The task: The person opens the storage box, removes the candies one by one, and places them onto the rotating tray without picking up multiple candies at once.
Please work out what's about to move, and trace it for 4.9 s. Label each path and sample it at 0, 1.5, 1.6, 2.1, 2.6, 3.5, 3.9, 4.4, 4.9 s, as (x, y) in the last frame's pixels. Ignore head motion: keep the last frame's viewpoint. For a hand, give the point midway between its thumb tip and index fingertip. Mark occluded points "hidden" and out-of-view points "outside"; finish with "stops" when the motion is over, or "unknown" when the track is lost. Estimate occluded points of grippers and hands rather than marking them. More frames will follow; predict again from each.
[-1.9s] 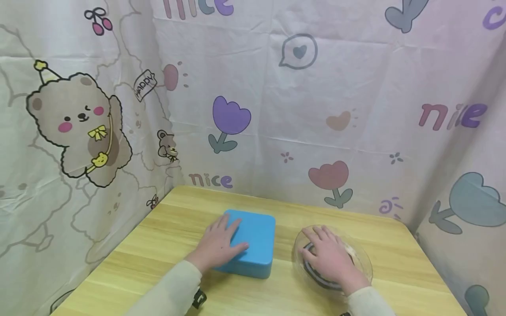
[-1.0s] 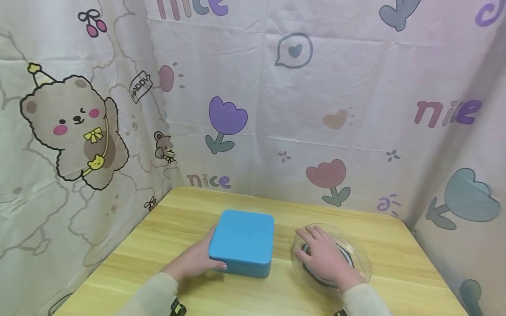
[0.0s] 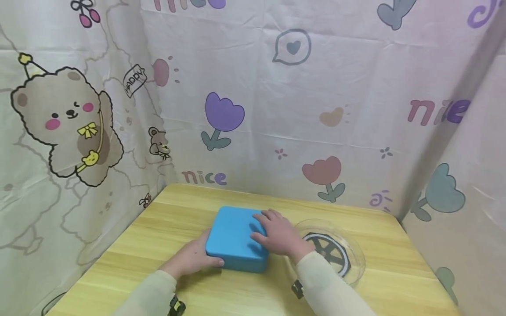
right hand: (246, 227) (219, 212) (218, 214) (215, 215) (214, 212) (215, 209) (216, 215) (218, 210) (237, 210)

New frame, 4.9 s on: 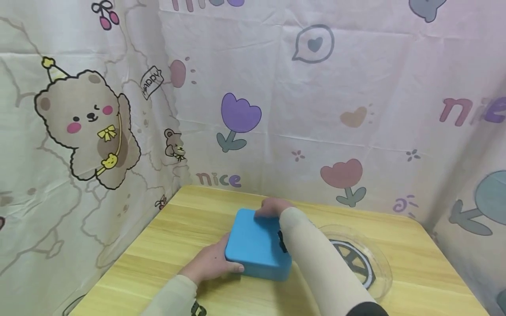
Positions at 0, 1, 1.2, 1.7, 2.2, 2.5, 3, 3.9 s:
blue square box lid: (259, 238) (260, 236) (260, 236) (261, 234) (262, 235) (262, 235) (262, 236) (248, 227)
blue square storage box: (259, 271) (262, 272) (261, 274) (264, 273) (269, 274) (271, 275) (270, 268) (270, 268)
left hand: (234, 251) (234, 253) (233, 252) (234, 246) (232, 231) (234, 230) (236, 234) (222, 227)
right hand: (254, 215) (272, 216) (273, 216) (279, 216) (283, 223) (283, 229) (283, 236) (266, 224)

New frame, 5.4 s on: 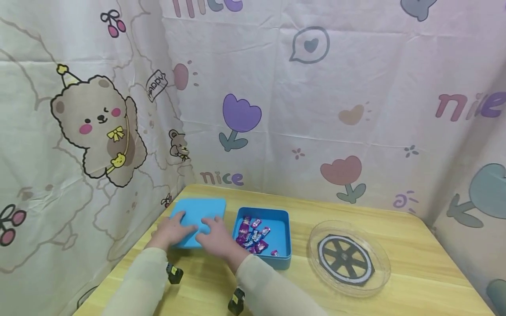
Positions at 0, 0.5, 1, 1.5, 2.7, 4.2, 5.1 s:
blue square box lid: (197, 221) (200, 230) (201, 232) (202, 233) (197, 233) stops
left hand: (182, 220) (188, 227) (189, 231) (190, 231) (224, 223) (230, 228) (229, 228)
right hand: (193, 228) (193, 237) (193, 243) (193, 240) (237, 220) (257, 233) (260, 240)

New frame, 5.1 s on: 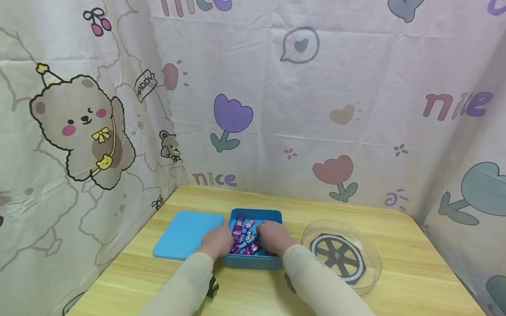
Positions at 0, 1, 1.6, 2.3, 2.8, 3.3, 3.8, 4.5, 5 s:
purple wrapped candy: (259, 230) (273, 227) (315, 231) (336, 242) (337, 245) stops
right hand: (253, 242) (267, 231) (310, 237) (332, 248) (333, 248) (309, 240) (272, 238) (246, 248) (244, 253)

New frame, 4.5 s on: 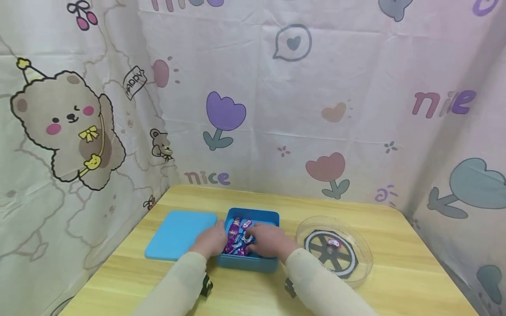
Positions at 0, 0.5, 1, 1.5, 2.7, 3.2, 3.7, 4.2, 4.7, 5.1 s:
purple wrapped candy: (247, 249) (246, 249) (248, 247) (250, 247) (293, 229) (315, 236) (320, 242) stops
right hand: (241, 246) (239, 252) (241, 251) (244, 249) (289, 231) (313, 238) (316, 245) (312, 242) (292, 236) (271, 233)

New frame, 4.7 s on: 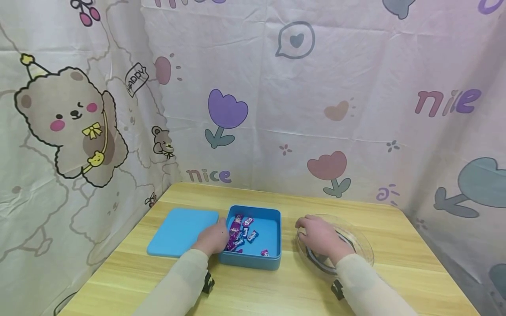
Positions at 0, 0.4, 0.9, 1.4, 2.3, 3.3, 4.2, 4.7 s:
purple wrapped candy: (252, 236) (252, 236) (252, 236) (252, 236) (252, 234) (253, 234) (291, 216) (320, 219)
right hand: (294, 233) (273, 231) (254, 232) (245, 238) (246, 244) (247, 244) (287, 221) (317, 224)

